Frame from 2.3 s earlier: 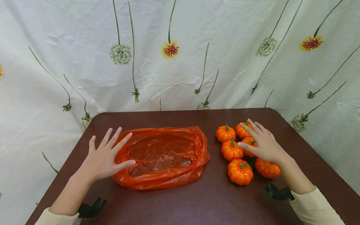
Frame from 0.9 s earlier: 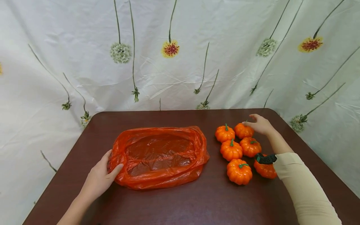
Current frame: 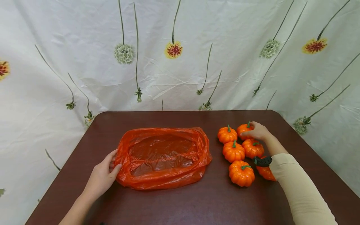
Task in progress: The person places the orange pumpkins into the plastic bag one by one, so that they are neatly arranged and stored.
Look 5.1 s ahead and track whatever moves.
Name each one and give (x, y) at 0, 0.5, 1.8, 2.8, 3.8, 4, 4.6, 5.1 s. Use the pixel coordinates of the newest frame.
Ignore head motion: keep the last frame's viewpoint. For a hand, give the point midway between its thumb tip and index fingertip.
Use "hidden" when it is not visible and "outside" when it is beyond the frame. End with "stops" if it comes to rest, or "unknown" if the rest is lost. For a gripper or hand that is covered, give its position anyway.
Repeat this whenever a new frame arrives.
small orange pumpkin: (246, 132) (247, 130) (239, 123) (217, 124) (191, 132) (186, 134) (169, 139) (154, 140)
right hand: (239, 128) (239, 126) (231, 118) (210, 120) (183, 129) (178, 130) (160, 135) (146, 136)

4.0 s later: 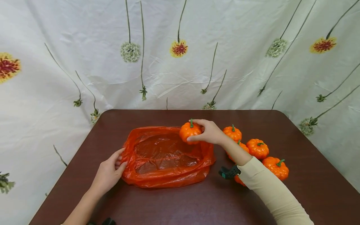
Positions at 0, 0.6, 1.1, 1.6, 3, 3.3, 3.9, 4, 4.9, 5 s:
small orange pumpkin: (190, 133) (173, 138) (159, 139) (149, 145) (145, 146) stops
right hand: (182, 129) (165, 133) (151, 134) (140, 141) (136, 143) (137, 143) (147, 137) (149, 137) (181, 129) (186, 126)

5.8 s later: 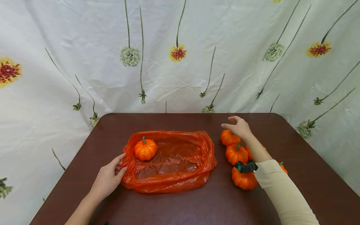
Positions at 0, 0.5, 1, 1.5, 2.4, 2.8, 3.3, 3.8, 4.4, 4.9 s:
small orange pumpkin: (230, 138) (230, 138) (229, 138) (229, 138) (230, 135) (228, 132) (223, 131) (215, 131) (204, 134) (192, 138)
right hand: (218, 121) (221, 131) (222, 134) (221, 134) (221, 130) (219, 127) (215, 126) (207, 126) (196, 129) (184, 133)

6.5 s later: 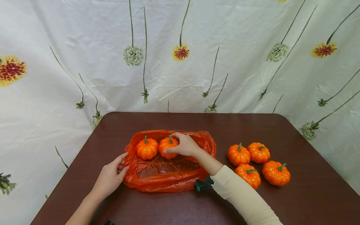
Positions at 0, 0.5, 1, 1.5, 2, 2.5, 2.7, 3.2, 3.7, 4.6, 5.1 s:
right hand: (160, 142) (160, 143) (160, 143) (164, 142) (172, 142) (184, 139) (191, 138) (210, 138) (228, 137) (248, 139) (248, 143)

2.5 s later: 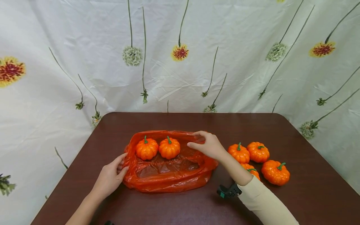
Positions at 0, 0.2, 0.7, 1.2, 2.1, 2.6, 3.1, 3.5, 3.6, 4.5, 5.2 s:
small orange pumpkin: (258, 152) (258, 152) (258, 152) (258, 152) (258, 152) (258, 152) (258, 152) (258, 152) (258, 151) (254, 139) (234, 137)
right hand: (183, 139) (190, 138) (209, 137) (227, 136) (248, 139) (248, 142) (247, 146) (247, 146) (247, 146) (244, 133) (224, 132)

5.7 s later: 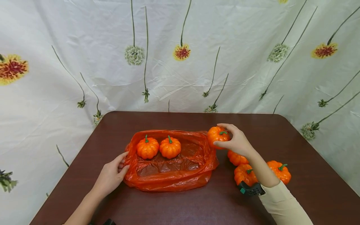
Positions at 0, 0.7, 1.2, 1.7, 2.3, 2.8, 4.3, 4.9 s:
small orange pumpkin: (219, 137) (205, 141) (197, 144) (194, 145) stops
right hand: (209, 133) (195, 137) (188, 140) (184, 141) (182, 142) (185, 141) (228, 141) (228, 147)

